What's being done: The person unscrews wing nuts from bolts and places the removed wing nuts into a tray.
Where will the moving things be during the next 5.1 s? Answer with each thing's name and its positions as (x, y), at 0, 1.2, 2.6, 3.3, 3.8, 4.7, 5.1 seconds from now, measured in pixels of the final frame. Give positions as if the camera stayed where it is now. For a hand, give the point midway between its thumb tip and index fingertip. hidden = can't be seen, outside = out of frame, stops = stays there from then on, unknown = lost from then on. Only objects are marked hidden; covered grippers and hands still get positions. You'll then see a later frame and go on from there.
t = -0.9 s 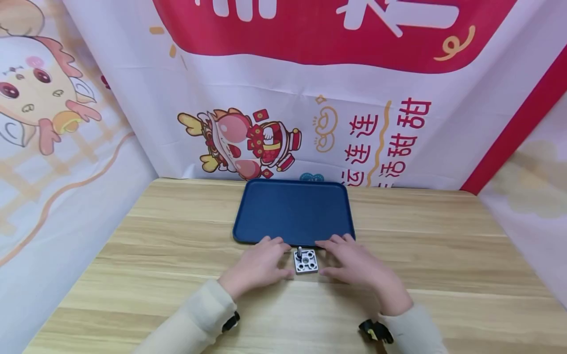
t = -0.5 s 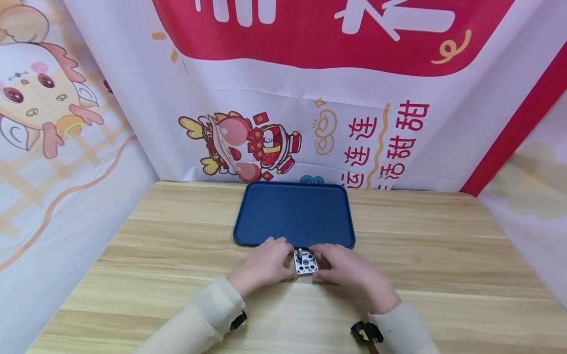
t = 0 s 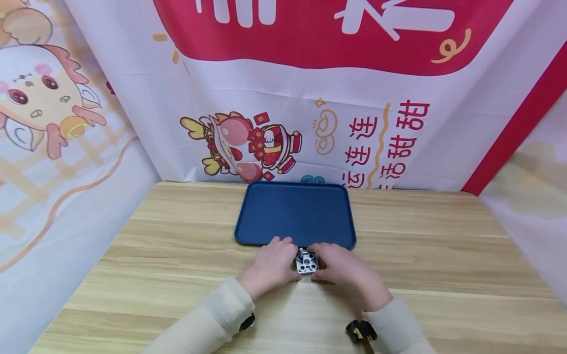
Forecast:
square metal plate with bolt: (307, 263) (308, 250) stops
black wing nut: (301, 257) (306, 242) (309, 236) (309, 236) (312, 237) stops
left hand: (293, 268) (295, 239) (297, 237) (298, 237) (300, 239) stops
right hand: (304, 263) (305, 255) (302, 248) (306, 240) (309, 236) stops

